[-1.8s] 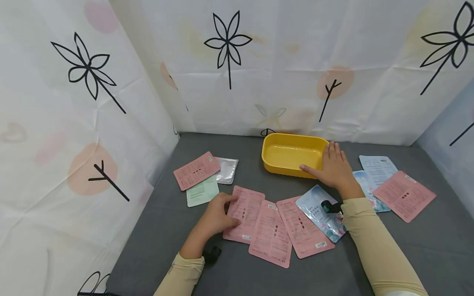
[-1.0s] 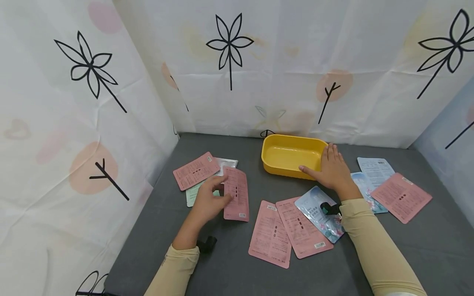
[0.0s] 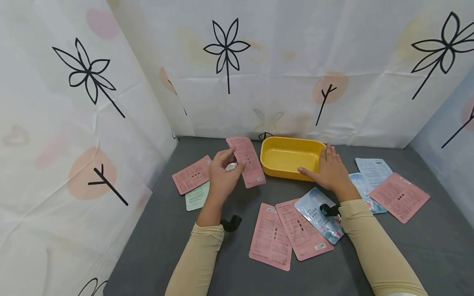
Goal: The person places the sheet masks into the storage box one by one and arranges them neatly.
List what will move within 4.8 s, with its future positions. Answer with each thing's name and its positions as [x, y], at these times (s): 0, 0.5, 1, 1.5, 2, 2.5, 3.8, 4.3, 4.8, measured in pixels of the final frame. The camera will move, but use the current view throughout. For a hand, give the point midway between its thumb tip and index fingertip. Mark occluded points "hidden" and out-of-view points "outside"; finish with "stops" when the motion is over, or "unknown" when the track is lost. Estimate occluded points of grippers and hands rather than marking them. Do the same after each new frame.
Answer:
pink sheet mask packet: [247, 162] [250, 152] [256, 154] [279, 156] stops
pink sheet mask packet: [272, 237] [272, 237] [272, 237] [272, 237] [272, 237] [272, 237] [273, 237] [266, 225] [257, 200]
left hand: [238, 154] [242, 147] [252, 153] [267, 168] [267, 182] [267, 212] [266, 224] [260, 214] [250, 189]

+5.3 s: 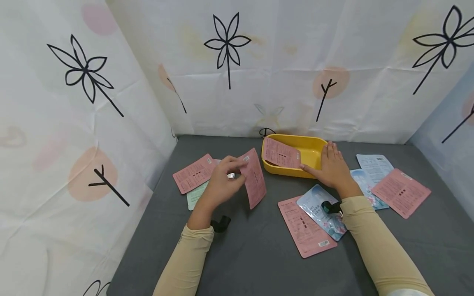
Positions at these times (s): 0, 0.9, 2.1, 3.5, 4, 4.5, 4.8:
pink sheet mask packet: [253, 178] [252, 146] [279, 153] [295, 159] stops
left hand: [245, 170] [243, 143] [261, 155] [269, 164] [246, 163] [215, 165] [200, 161]

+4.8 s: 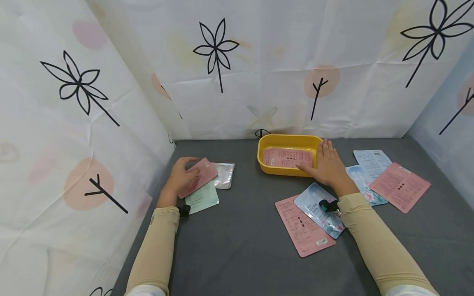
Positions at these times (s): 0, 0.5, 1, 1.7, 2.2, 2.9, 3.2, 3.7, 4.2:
pink sheet mask packet: [195, 178] [195, 178] [198, 182] [210, 179] [230, 167] [241, 149] [246, 148] [261, 154] [290, 158]
left hand: [196, 165] [195, 172] [195, 177] [208, 171] [219, 166] [230, 150] [237, 151] [255, 161] [266, 169]

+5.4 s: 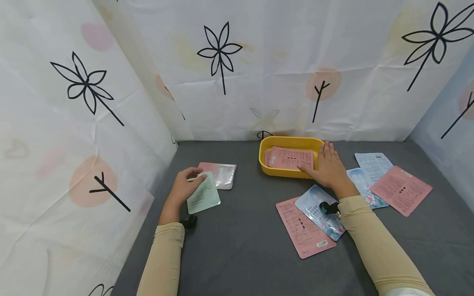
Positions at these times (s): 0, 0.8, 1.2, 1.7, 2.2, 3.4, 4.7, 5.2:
pale green sheet mask packet: [202, 192] [202, 192] [204, 195] [209, 199] [215, 197] [236, 161] [269, 153] [282, 159]
left hand: [202, 174] [194, 185] [195, 187] [200, 191] [206, 187] [231, 157] [255, 155] [255, 162]

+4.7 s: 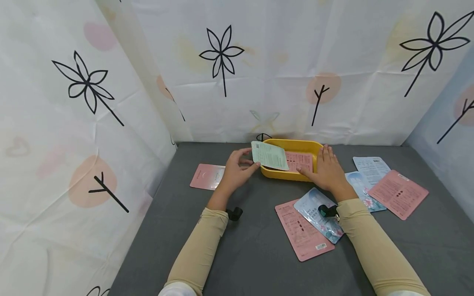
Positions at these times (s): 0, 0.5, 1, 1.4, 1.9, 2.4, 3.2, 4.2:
pale green sheet mask packet: [270, 155] [283, 161] stops
pink and silver sheet mask packet: [211, 177] [211, 177] [211, 177] [211, 177] [211, 177] [214, 176] [225, 176] [237, 160]
left hand: [255, 157] [255, 164] [236, 165] [221, 166] [204, 171] [200, 177] [210, 179] [222, 162]

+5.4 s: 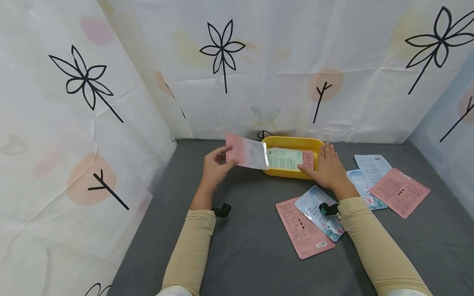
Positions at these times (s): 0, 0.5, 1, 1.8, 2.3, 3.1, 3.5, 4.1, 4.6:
pink and silver sheet mask packet: [247, 152] [259, 154] [286, 157] stops
pink sheet mask packet: [304, 229] [304, 229] [304, 229] [304, 229] [304, 229] [304, 229] [296, 225] [279, 210] [260, 181]
left hand: [233, 154] [243, 154] [251, 155] [271, 180] [287, 205] [291, 218] [285, 215] [268, 201] [254, 174]

